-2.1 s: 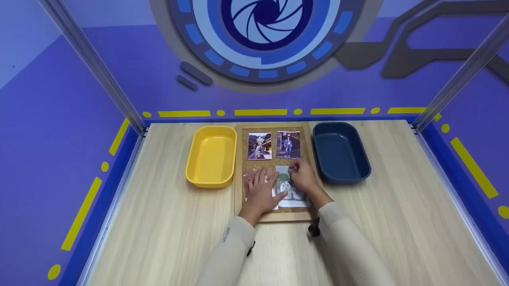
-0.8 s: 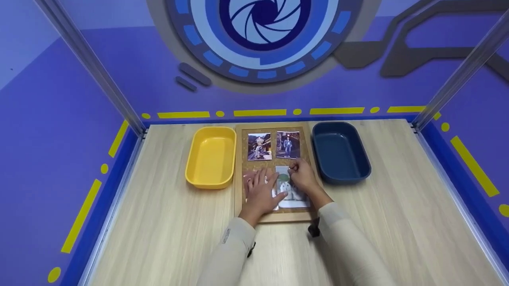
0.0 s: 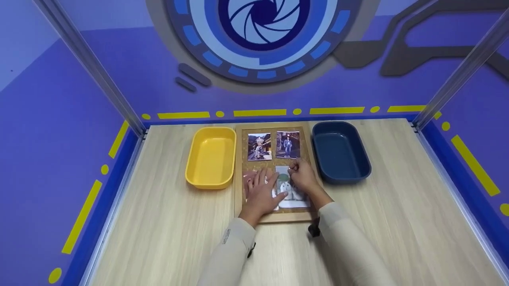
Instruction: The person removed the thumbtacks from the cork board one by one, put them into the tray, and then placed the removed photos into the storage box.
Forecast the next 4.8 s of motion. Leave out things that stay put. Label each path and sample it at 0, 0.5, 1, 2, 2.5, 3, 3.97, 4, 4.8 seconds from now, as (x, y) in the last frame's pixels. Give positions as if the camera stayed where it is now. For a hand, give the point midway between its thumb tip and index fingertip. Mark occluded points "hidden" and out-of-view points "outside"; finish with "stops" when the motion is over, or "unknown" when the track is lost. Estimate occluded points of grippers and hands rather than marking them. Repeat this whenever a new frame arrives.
small metal thumbtack: (290, 168) (290, 168) (290, 168) (290, 168) (290, 168) (289, 168) (292, 169) (291, 169) (310, 161)
right hand: (294, 172) (293, 173) (293, 173) (293, 173) (293, 173) (292, 173) (295, 172) (296, 172) (314, 164)

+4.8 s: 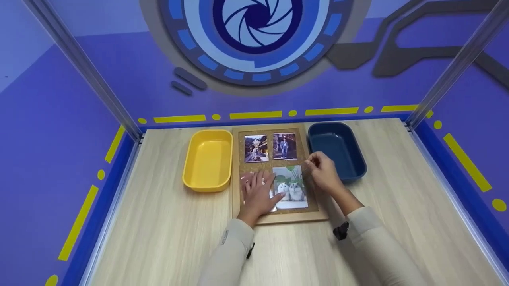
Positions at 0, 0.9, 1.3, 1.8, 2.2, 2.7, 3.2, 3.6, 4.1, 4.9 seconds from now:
small metal thumbtack: (306, 161) (323, 158) (328, 160) (333, 163) hidden hidden hidden hidden hidden (335, 165)
right hand: (310, 165) (327, 160) (332, 161) (338, 165) (339, 165) (340, 167) (343, 167) (344, 165) (336, 155) (307, 176)

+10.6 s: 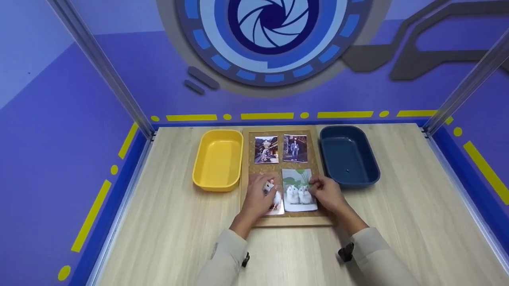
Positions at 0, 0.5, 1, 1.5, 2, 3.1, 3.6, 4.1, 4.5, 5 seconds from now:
left hand: (278, 183) (260, 186) (222, 181) (201, 182) (202, 179) stops

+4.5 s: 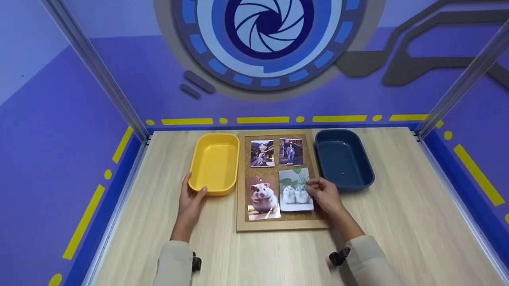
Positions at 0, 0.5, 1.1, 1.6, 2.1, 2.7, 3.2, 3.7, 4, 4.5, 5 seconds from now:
photo of two white hamsters with green leaves: (295, 189) (292, 187) (283, 184) (276, 180) (270, 180) (263, 176) (252, 174) (247, 170) (245, 170) (240, 166) (231, 169)
right hand: (310, 189) (306, 187) (298, 183) (290, 179) (285, 179) (278, 175) (266, 173) (261, 170) (259, 168) (254, 163) (246, 165)

